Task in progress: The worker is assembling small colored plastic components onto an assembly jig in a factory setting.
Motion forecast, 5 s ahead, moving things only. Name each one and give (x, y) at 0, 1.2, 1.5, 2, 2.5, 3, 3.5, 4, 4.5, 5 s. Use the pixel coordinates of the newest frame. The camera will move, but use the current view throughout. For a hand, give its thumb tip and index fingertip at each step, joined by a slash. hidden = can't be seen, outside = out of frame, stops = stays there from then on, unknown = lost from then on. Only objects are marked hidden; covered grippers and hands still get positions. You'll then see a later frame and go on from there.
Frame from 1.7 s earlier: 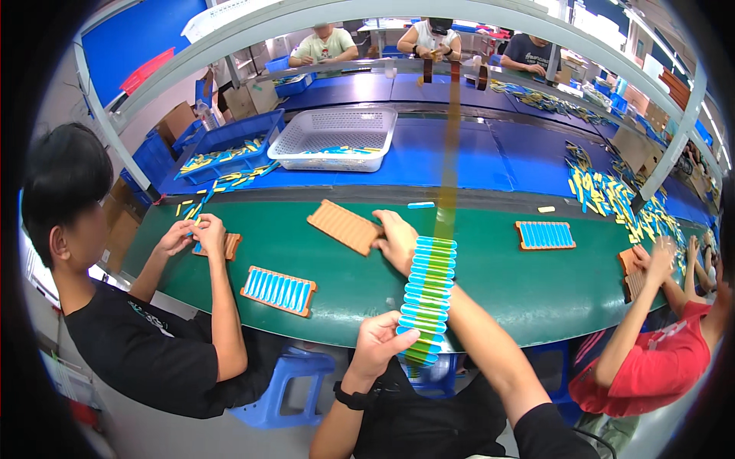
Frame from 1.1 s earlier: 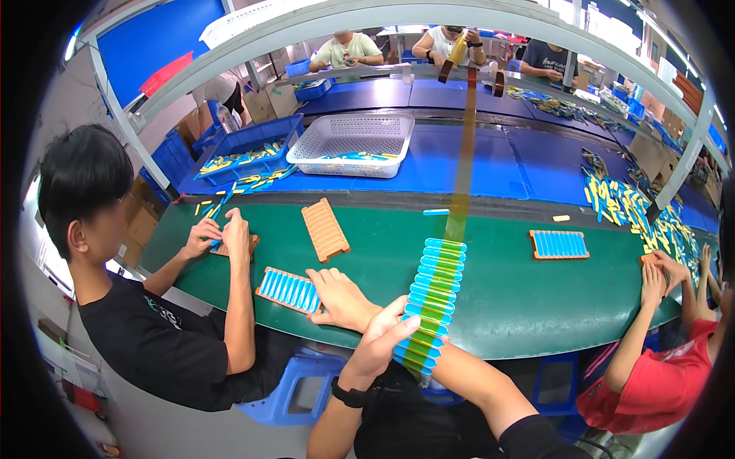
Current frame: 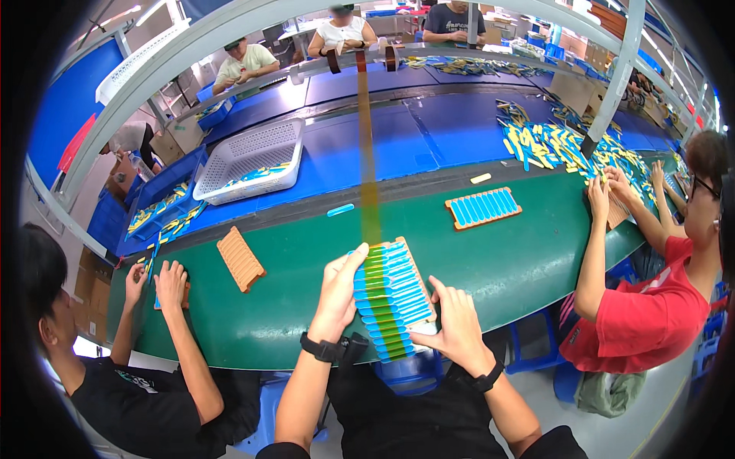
amber tape strip with blue plastic pieces: (380, 304) (405, 368) (398, 368) (398, 366) (397, 355) (396, 339) (392, 326) (387, 318) (361, 303) (368, 312)
orange grooved jig tray: (402, 285) (392, 283) (386, 311) (379, 308) (379, 308) (379, 308) (379, 308) (379, 308) (329, 288) (262, 245)
left hand: (365, 248)/(381, 250) (395, 363)/(406, 361) (386, 364)/(396, 358) (390, 360)/(400, 359) (389, 362)/(400, 363) (390, 359)/(402, 362) (388, 352)/(400, 354) (379, 336)/(392, 333) (347, 345)/(359, 349) (359, 360)/(363, 346)
right hand: (411, 332)/(437, 279) (411, 258)/(399, 212) (412, 286)/(406, 232) (413, 298)/(417, 249) (414, 356)/(390, 327) (409, 314)/(395, 286) (394, 257)/(387, 237) (422, 286)/(423, 269) (387, 339)/(377, 299) (298, 262)/(289, 234)

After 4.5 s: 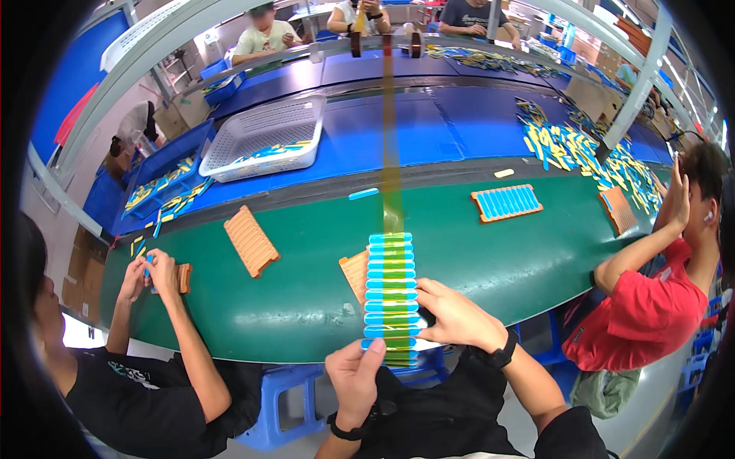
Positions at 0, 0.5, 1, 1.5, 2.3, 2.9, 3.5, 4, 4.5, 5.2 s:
amber tape strip with blue plastic pieces: (392, 296) (398, 306) (404, 302) (394, 288) (409, 329) (421, 363) (415, 365) (416, 361) (414, 347) (411, 322)
orange grooved jig tray: (363, 279) (280, 229) stops
orange grooved jig tray: (506, 203) (506, 203) (509, 201) (474, 228) (430, 268) (418, 291) (411, 310) stops
left hand: (375, 341)/(388, 345) (387, 356)/(391, 341) (402, 310)/(414, 302) (392, 224)/(400, 218) (412, 308)/(422, 312) (416, 359)/(427, 362) (406, 360)/(418, 360) (407, 360)/(420, 362) (406, 360)/(420, 365) (405, 352)/(418, 356)
right hand: (410, 334)/(402, 292) (314, 249)/(305, 218) (485, 234)/(471, 195) (503, 250)/(507, 200) (458, 240)/(458, 217) (436, 260)/(425, 240) (435, 284)/(425, 249) (438, 336)/(426, 304) (435, 352)/(412, 324) (414, 258)/(406, 244)

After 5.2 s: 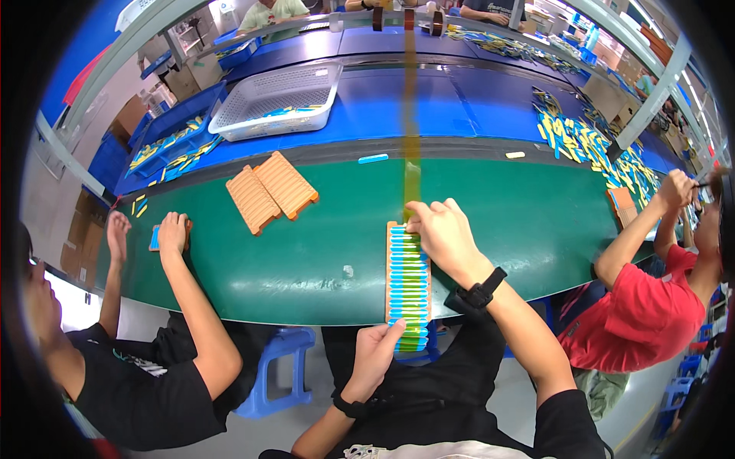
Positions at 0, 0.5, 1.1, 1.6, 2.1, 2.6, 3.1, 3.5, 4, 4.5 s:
amber tape strip with blue plastic pieces: (409, 293) (409, 291) (406, 287) (398, 275) (395, 275) (385, 264) (383, 271) (386, 264) stops
orange grooved jig tray: (408, 273) (408, 273) (408, 273) (422, 297) (491, 203) (517, 199) stops
orange grooved jig tray: (168, 236) (168, 236) (168, 236) (168, 236) (168, 236) (275, 275) (292, 272) (419, 238) (436, 237) (433, 242)
left hand: (400, 323)/(413, 329) (403, 323)/(416, 327) (397, 318)/(408, 314) (388, 325)/(400, 316) (379, 327)/(385, 313) (360, 333)/(368, 314) (357, 312)/(368, 308) (363, 282)/(378, 284) (381, 220)/(396, 217) (388, 218)/(396, 220)
right hand: (418, 228)/(411, 212) (427, 225)/(425, 210) (440, 268)/(436, 248) (404, 331)/(386, 300) (470, 244)/(475, 216) (320, 304)/(304, 258) (328, 293)/(317, 247) (425, 281)/(445, 232) (418, 291)/(457, 250) (430, 291)/(459, 254)

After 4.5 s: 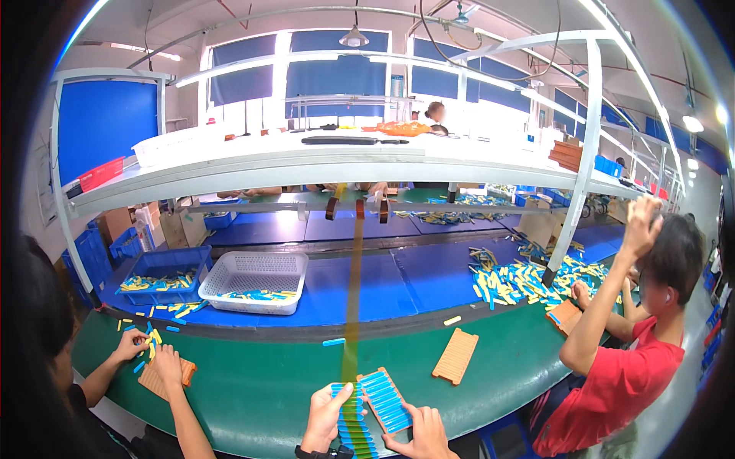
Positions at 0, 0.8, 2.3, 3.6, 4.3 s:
amber tape strip with blue plastic pieces: (353, 421) (355, 424) outside outside outside
orange grooved jig tray: (385, 400) (382, 402) (372, 419) stops
left hand: (348, 386)/(356, 387) (360, 421)/(363, 420) (365, 455)/(370, 452) (367, 455)/(379, 457) (367, 452)/(379, 454)
right hand: (390, 436)/(410, 406) (388, 436)/(408, 407) (400, 410)/(401, 381) (391, 390)/(381, 368) (389, 392)/(379, 371)

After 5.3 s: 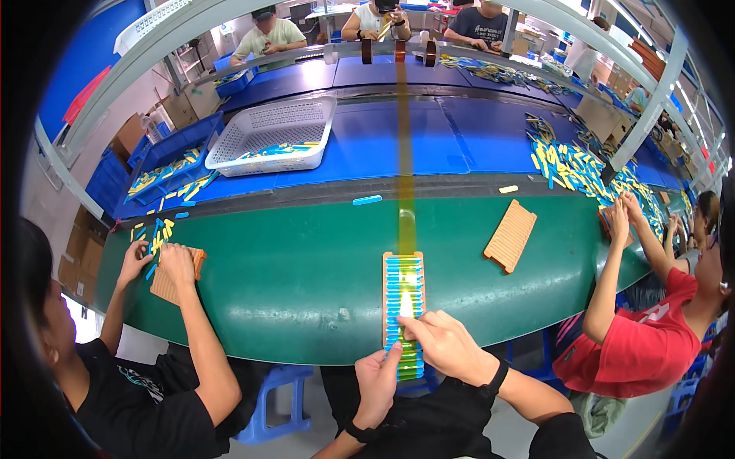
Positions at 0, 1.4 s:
amber tape strip with blue plastic pieces: (405, 327) (393, 305)
orange grooved jig tray: (403, 301) (371, 279)
left hand: (396, 345)/(408, 349) (381, 340)/(389, 327)
right hand: (423, 337)/(403, 317) (413, 334)/(406, 292)

